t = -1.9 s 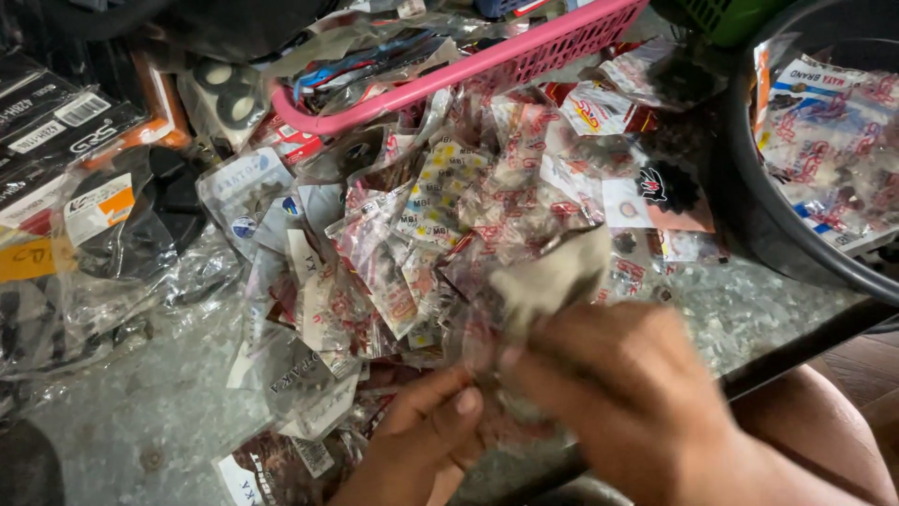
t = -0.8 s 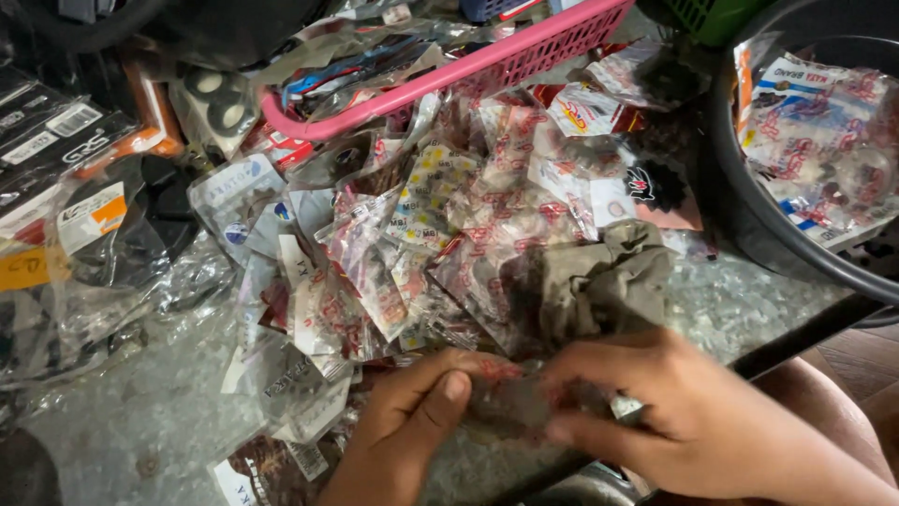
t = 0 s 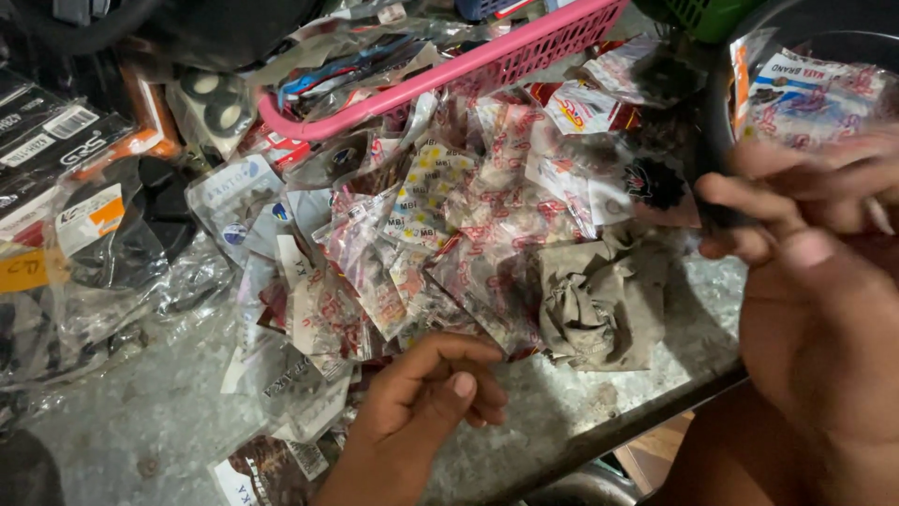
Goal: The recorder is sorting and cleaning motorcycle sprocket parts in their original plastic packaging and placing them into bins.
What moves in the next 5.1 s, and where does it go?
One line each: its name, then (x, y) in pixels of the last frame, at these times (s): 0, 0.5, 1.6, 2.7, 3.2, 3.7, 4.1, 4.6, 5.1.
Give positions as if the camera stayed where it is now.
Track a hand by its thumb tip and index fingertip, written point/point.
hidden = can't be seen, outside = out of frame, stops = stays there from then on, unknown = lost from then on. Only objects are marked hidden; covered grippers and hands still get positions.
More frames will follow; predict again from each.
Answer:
grey-beige cleaning rag: (601, 302) (577, 314) (567, 355) (613, 402) (613, 402) (613, 402) (547, 378) (531, 363) (541, 408)
clear red-printed packet with dark sprocket: (700, 260) (805, 185) (805, 185) hidden hidden hidden hidden hidden hidden
clear GRS packet with gold sprocket: (494, 281) (494, 281) (494, 281) (529, 317) (443, 346) (438, 332) (438, 338) (422, 331) (448, 355)
left hand: (464, 380)/(491, 363) (477, 394)/(498, 381) (479, 397)/(498, 389) (507, 437)/(494, 328) (480, 442)/(496, 331) (456, 383)/(483, 348) (454, 384)/(475, 333) (446, 377)/(465, 329) (474, 407)/(490, 335)
right hand: (820, 231)/(819, 182) (550, 380)/(577, 350) (547, 358)/(566, 321) (679, 298)/(651, 288) (561, 424)/(540, 411) (611, 365)/(596, 345) (581, 377)/(573, 353) (564, 391)/(554, 360) (562, 381)/(557, 368)

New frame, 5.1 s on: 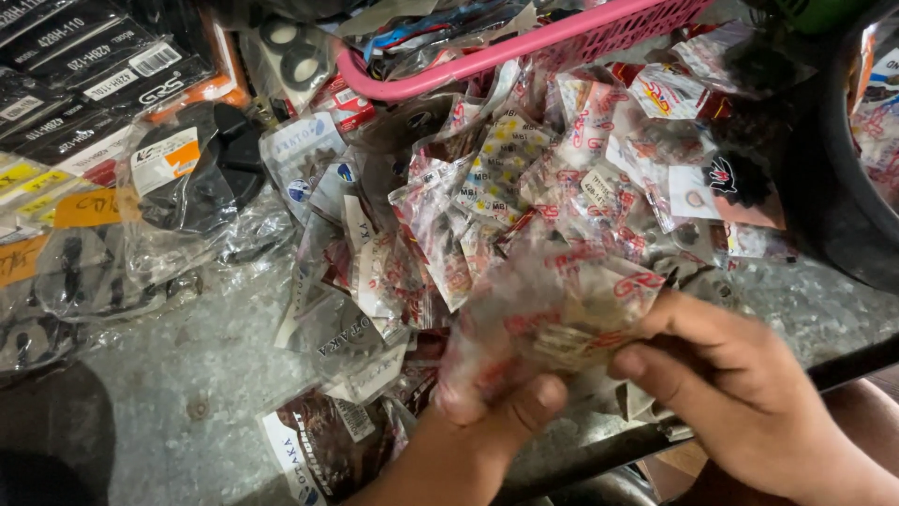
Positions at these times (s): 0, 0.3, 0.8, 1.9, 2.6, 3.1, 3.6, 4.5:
grey-beige cleaning rag: (674, 295) (674, 295) (674, 295) hidden hidden (615, 342) (583, 350) (610, 331)
clear GRS packet with gold sprocket: (551, 326) (630, 312) (636, 324) (625, 374) (598, 386) (460, 378) (495, 398) (511, 375)
left hand: (557, 384)/(571, 314) (557, 388)/(575, 329) (561, 390)/(587, 337) (568, 407)/(592, 394) (559, 386)/(583, 372) (436, 327)/(532, 319) (463, 323)/(553, 302) (460, 332)/(544, 319)
right hand: (633, 372)/(628, 358) (708, 329)/(694, 311) (734, 327)/(713, 306) (702, 362)/(696, 356) (668, 368)/(652, 353) (649, 410)/(614, 344) (638, 406)/(628, 357) (633, 360)/(617, 314)

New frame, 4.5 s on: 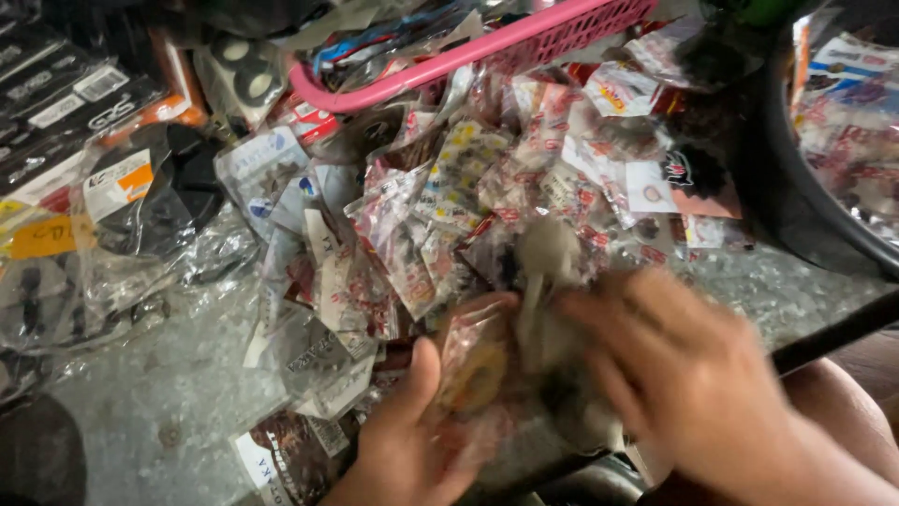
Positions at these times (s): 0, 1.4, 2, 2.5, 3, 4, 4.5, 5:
grey-beige cleaning rag: (559, 330) (612, 401) (612, 401) (612, 401) (612, 401) (482, 326) (570, 446) (620, 344)
white and red GRS cartoon packet: hidden (508, 270) (572, 235) (590, 298) (527, 305) (572, 297) (544, 395) (568, 379)
left hand: (416, 340)/(503, 321) (468, 356)/(477, 348) (494, 369)/(501, 361) (542, 414)/(528, 317) (502, 369)/(524, 335) (521, 400)/(545, 359) (548, 442)/(563, 408) (557, 449)/(571, 394)
right hand: (591, 356)/(571, 312) (557, 409)/(534, 356) (638, 336)/(624, 241) (721, 310)/(657, 255) (637, 339)/(647, 254) (584, 418)/(543, 353) (582, 446)/(518, 338) (611, 352)/(603, 282)

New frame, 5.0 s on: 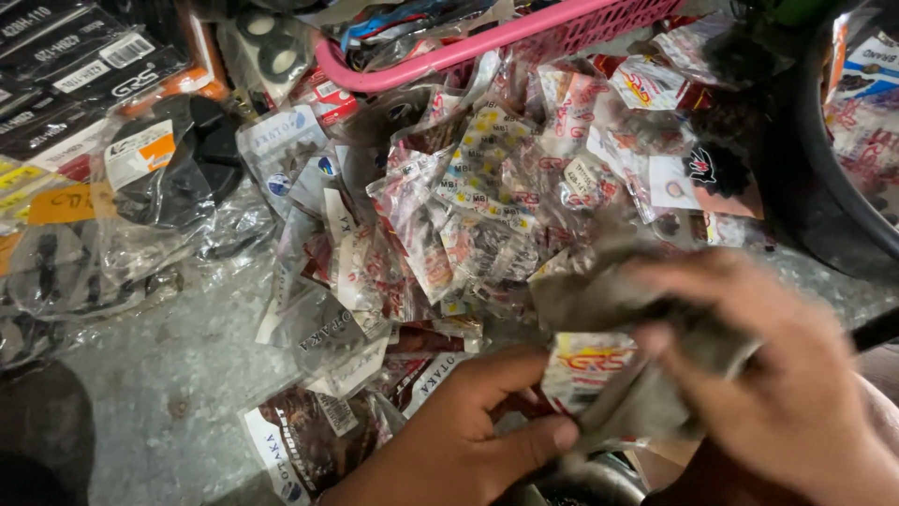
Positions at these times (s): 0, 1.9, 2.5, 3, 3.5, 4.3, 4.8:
grey-beige cleaning rag: (653, 337) (730, 213) (730, 213) (730, 213) (730, 213) (670, 260) (757, 268)
white and red GRS cartoon packet: (590, 372) outside stops
white and red GRS cartoon packet: hidden (583, 269) (596, 272) (734, 314) (747, 344) (577, 333) (551, 319)
right hand: (636, 348)/(632, 276) (554, 359)/(532, 295) (600, 313)/(608, 282) (821, 292)/(823, 221) (852, 308)/(844, 254) (648, 338)/(648, 221) (715, 312)/(736, 266)

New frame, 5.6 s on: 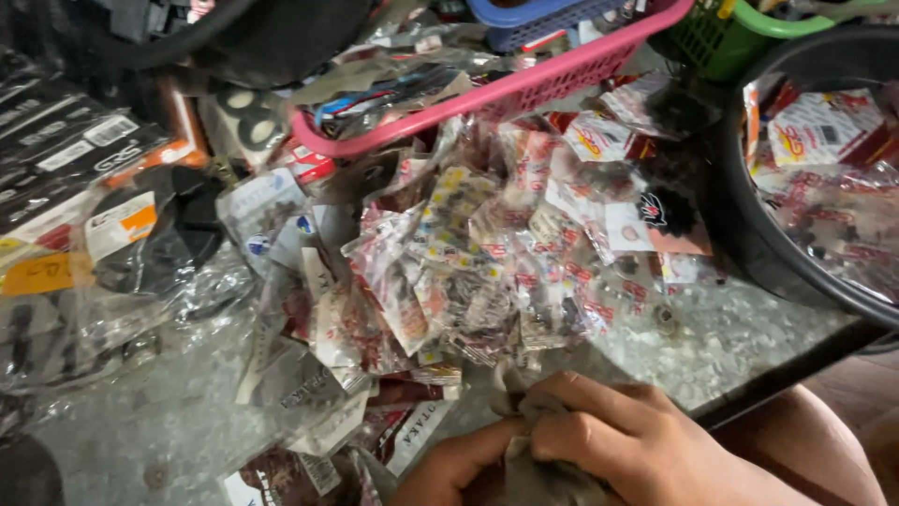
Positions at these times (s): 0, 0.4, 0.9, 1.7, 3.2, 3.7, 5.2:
grey-beige cleaning rag: (548, 457) (570, 426) (619, 310) (619, 310) (619, 310) (619, 310) (463, 432)
white and red GRS cartoon packet: (519, 436) (517, 466) (562, 472) hidden hidden hidden hidden
clear GRS sprocket packet with small label: (541, 222) (541, 222) (541, 222) (541, 222) (552, 233) (559, 335) (505, 366)
left hand: (536, 491)/(563, 433) (535, 495)/(545, 419) (522, 488)/(534, 424) (511, 450)/(525, 433) (508, 456)/(525, 447) (507, 442)/(518, 366) outside/(513, 357)
right hand: (560, 484)/(544, 442) (613, 438)/(577, 377) (629, 424)/(579, 347) (673, 348)/(665, 322) (541, 345)/(530, 283) (586, 381)/(557, 319) outside/(490, 462)

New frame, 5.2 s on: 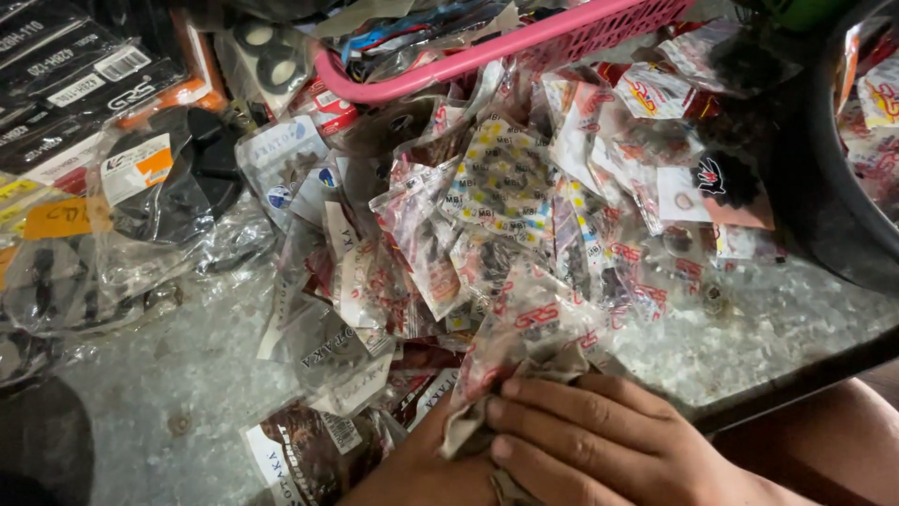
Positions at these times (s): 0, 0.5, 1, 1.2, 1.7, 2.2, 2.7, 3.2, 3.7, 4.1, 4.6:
grey-beige cleaning rag: (506, 408) (626, 307) (643, 314) (674, 319) (567, 357) (537, 299) (636, 352) (548, 405) (640, 348) (668, 347) (668, 347)
clear GRS sprocket packet with small label: (531, 335) (536, 389) (542, 371) (542, 373) (513, 377) (510, 376) (536, 373) (494, 368) (571, 400) (576, 439) (582, 445)
left hand: (531, 482)/(546, 326) (528, 472)/(545, 340) (532, 396)/(551, 337) (518, 385)/(541, 334) (490, 375)/(538, 331) (478, 390)/(549, 335) (508, 412)/(532, 333) (524, 417)/(518, 335) (541, 420)/(526, 332) (551, 454)/(556, 353) (537, 472)/(539, 370)
right hand: (558, 486)/(521, 436) (648, 352)/(613, 295) (685, 372)/(624, 280) (696, 356)/(689, 271) (590, 432)/(543, 362) (568, 429)/(530, 344) (649, 402)/(607, 323) outside/(599, 442) (636, 414)/(599, 311) (711, 315)/(684, 269) (636, 446)/(624, 434)

